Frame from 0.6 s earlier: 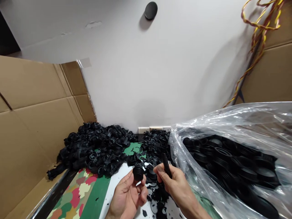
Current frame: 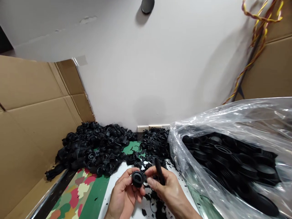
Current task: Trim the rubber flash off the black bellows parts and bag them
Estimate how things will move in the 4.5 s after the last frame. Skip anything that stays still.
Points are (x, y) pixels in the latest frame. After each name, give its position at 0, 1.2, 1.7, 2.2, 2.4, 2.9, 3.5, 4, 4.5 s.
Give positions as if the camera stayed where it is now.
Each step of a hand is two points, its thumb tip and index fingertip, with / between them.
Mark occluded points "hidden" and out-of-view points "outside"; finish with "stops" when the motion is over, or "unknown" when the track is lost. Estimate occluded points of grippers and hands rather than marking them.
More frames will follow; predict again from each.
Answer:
black rubber bellows part: (138, 178) (138, 187) (139, 180) (143, 183) (145, 182) (145, 183) (145, 185) (141, 188) (140, 189)
black-handled trimming knife: (159, 171) (161, 171) (158, 173) (157, 173) (158, 172) (160, 171) (158, 171) (171, 164) (167, 176)
left hand: (135, 176)/(138, 171) (135, 183)/(140, 178) (138, 180)/(138, 173) (146, 191)/(146, 174) (146, 190)/(145, 175) (147, 188)/(144, 177) (144, 184)/(143, 180) (143, 188)/(142, 189) (142, 188)/(144, 194)
right hand: (146, 178)/(147, 176) (148, 174)/(150, 181) (145, 178)/(147, 183) (145, 178)/(149, 185) (148, 174)/(155, 185) (148, 173)/(157, 184) (147, 175)/(158, 185) (165, 163)/(158, 162) (151, 177)/(150, 176)

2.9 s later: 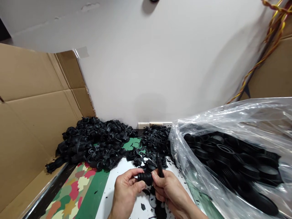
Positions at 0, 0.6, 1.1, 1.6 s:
black rubber bellows part: (145, 179) (145, 180) (141, 183) (140, 184)
black-handled trimming knife: (160, 167) (158, 167) (173, 161) (167, 172)
left hand: (146, 183)/(144, 172) (144, 179)/(143, 175) (143, 183)/(142, 184) (141, 183)/(143, 189)
right hand: (148, 169)/(157, 180) (148, 170)/(158, 181) (166, 160)/(158, 159) (151, 173)/(151, 172)

